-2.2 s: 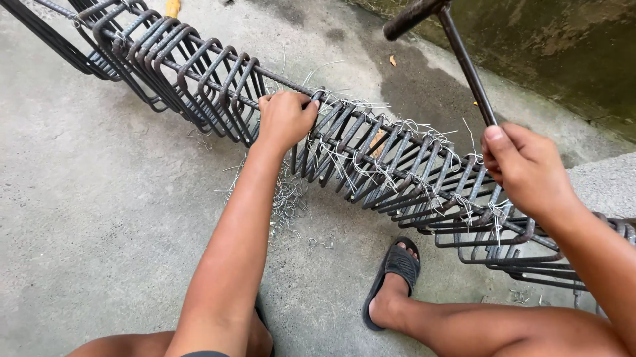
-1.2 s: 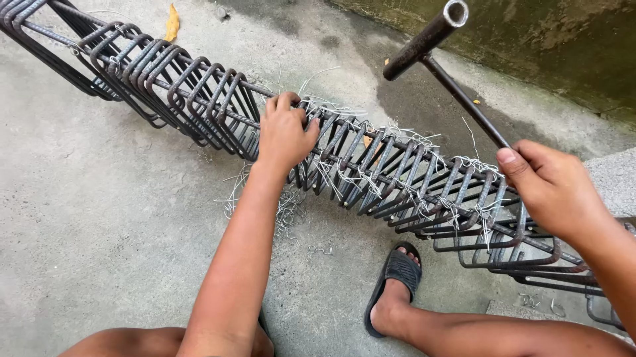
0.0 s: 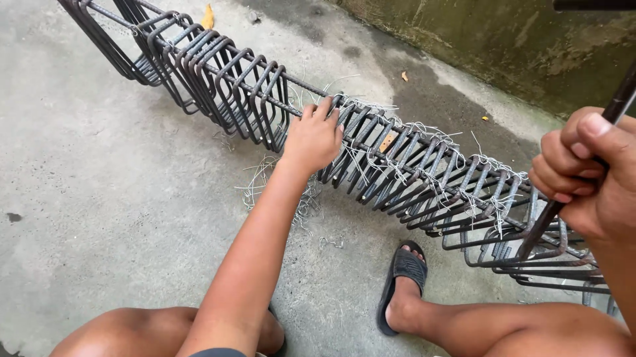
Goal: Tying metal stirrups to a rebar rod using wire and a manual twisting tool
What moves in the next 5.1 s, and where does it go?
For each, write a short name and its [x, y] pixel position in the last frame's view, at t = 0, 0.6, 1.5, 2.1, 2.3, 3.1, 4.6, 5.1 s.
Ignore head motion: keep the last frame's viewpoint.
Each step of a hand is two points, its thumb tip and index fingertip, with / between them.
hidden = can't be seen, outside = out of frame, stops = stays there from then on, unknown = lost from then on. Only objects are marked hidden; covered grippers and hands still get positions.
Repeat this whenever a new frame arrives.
T-handled metal twisting tool: [614, 107] [563, 169] [561, 163] [574, 162] [574, 159] [519, 165] [436, 138] [426, 130]
rectangular steel stirrup: [273, 104] [269, 100] [302, 122] [306, 126] [307, 124] [312, 124] stops
piece of thin tie wire: hidden hidden hidden hidden hidden hidden [306, 179] [354, 185]
left hand: [340, 128]/[332, 112] [292, 95]/[288, 90] [302, 104]/[290, 106] [306, 108]/[295, 110] [307, 108]/[297, 109] [260, 165]/[260, 167] [293, 105]/[308, 129] [359, 104]/[390, 123]
right hand: [587, 124]/[588, 160] [586, 134]/[604, 173] [560, 168]/[568, 200] [562, 171]/[569, 200] [557, 168]/[566, 198] [536, 159]/[547, 196] [400, 149]/[382, 137] [378, 151]/[382, 135]

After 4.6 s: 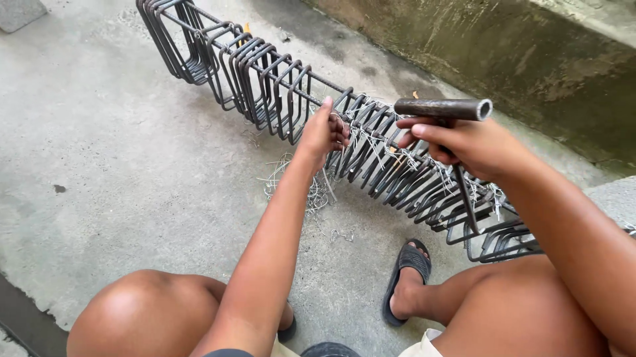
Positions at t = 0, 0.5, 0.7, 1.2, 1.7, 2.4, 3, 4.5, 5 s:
T-handled metal twisting tool: [447, 121] [439, 119] [446, 110] [479, 106] [461, 120] [458, 126] [466, 155] [452, 139] [460, 111]
piece of thin tie wire: [329, 164] [373, 167] [396, 130] [428, 122] [420, 141] [422, 143] [418, 171] [414, 130] [413, 134]
left hand: [326, 98]/[335, 121] [383, 99]/[407, 120] [393, 99]/[419, 120] [421, 125]/[421, 143] [413, 153]/[411, 142] [416, 144]/[407, 129] [408, 169]/[401, 165] [410, 134]/[414, 140] [404, 138]/[407, 153]
right hand: [418, 128]/[403, 121] [398, 134]/[402, 123] [405, 129]/[409, 129] [437, 114]/[440, 122] [427, 150]/[432, 144] [436, 146]/[439, 147] [442, 172]/[428, 164] [431, 125]/[421, 116] [436, 123]/[434, 128]

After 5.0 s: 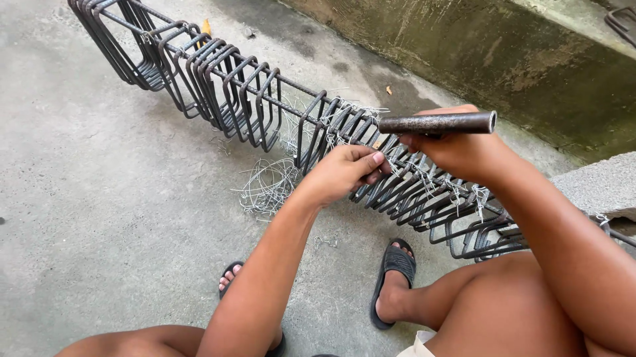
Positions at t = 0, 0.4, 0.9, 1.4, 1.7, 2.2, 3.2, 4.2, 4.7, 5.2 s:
T-handled metal twisting tool: [437, 125] [448, 128] [445, 122] [429, 144] [422, 144] [425, 134] [438, 153] [411, 196] [404, 187] [394, 146]
piece of thin tie wire: [390, 151] [394, 148] [385, 132] [368, 133] [370, 135] [379, 130] [330, 46] [360, 185] [378, 222] [327, 185]
left hand: [380, 155]/[384, 171] [390, 156]/[378, 177] [366, 133]/[356, 153] [348, 125]/[337, 142] [352, 127]/[344, 146] [363, 125]/[372, 127] [326, 64]/[325, 66] [353, 202]/[355, 210] [364, 225]/[364, 225] [321, 186]/[324, 185]
right hand: [413, 139]/[411, 145] [414, 136]/[411, 135] [409, 119]/[408, 123] [389, 140]/[401, 137] [382, 150]/[399, 151] [394, 142]/[400, 147] [409, 152]/[404, 175] [400, 214]/[413, 227] [390, 209]/[412, 223] [400, 162]/[398, 171]

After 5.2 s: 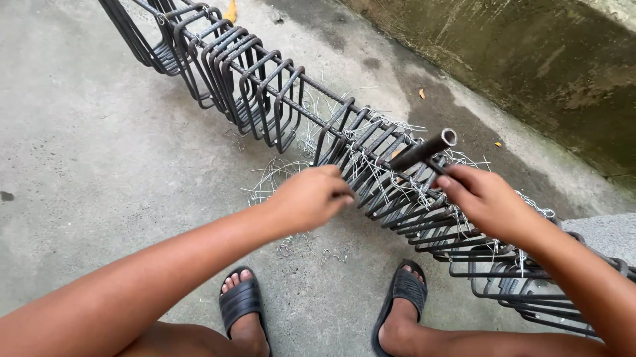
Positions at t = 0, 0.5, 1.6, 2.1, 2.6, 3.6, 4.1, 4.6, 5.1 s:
T-handled metal twisting tool: [433, 164] [379, 129] [488, 243] [465, 270] [441, 269] [411, 182] [404, 183] [401, 192] [398, 194]
piece of thin tie wire: [353, 198] [319, 163] [329, 96] [334, 104] [329, 97] [334, 98] [337, 102] [338, 104] [338, 109]
left hand: [347, 199]/[349, 197] [314, 149]/[315, 151] [318, 97]/[317, 94] [328, 110]/[324, 110] [332, 109]/[327, 116] [334, 108]/[328, 111] [350, 144]/[333, 109] [351, 136]/[331, 117] [348, 128]/[329, 121]
right hand: [438, 184]/[433, 191] [382, 144]/[396, 153] [485, 231]/[454, 260] [494, 297]/[433, 289] [494, 309]/[461, 303] [446, 236]/[420, 211] [424, 232]/[422, 219] [423, 246]/[412, 227] [399, 242]/[404, 226]

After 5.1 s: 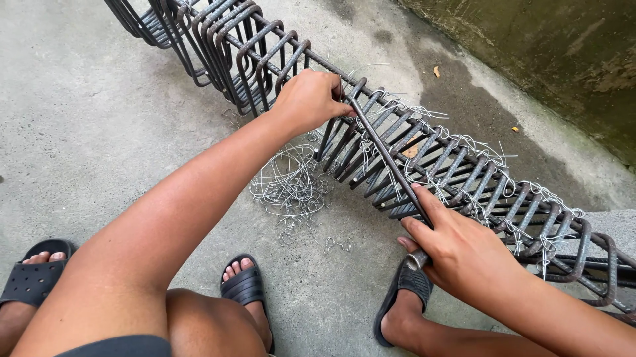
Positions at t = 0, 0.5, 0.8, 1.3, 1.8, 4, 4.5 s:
T-handled metal twisting tool: [409, 190] [403, 188] [403, 189] [418, 155] [391, 170] hidden [354, 53]
left hand: [355, 113]/[333, 104] [349, 112]/[340, 96] [344, 97]/[339, 99] [345, 94]/[336, 96] [338, 91]/[332, 94] [336, 94]/[325, 98] [337, 97]/[330, 98]
right hand: [408, 243]/[415, 225] [401, 244]/[411, 226] [399, 243]/[403, 228] [434, 188]/[428, 179] [385, 217]/[403, 222] unknown

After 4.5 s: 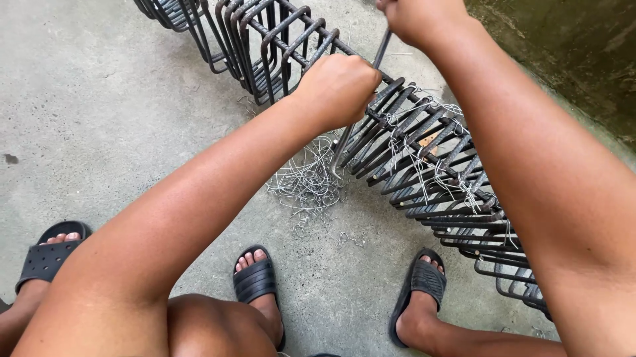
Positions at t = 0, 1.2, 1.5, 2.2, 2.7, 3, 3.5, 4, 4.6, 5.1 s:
T-handled metal twisting tool: [385, 42] [366, 44] [361, 45] [295, 41] [313, 14] [297, 35] [285, 33] [277, 57] [278, 50] [279, 36]
left hand: [366, 89]/[359, 90] [362, 88]/[362, 92] [365, 87]/[361, 98] [364, 100]/[369, 100] [357, 111]/[342, 102] [322, 143]/[292, 150] [360, 78]/[356, 76] [371, 111]/[359, 99] [368, 99]/[367, 105] [381, 92]/[380, 107]

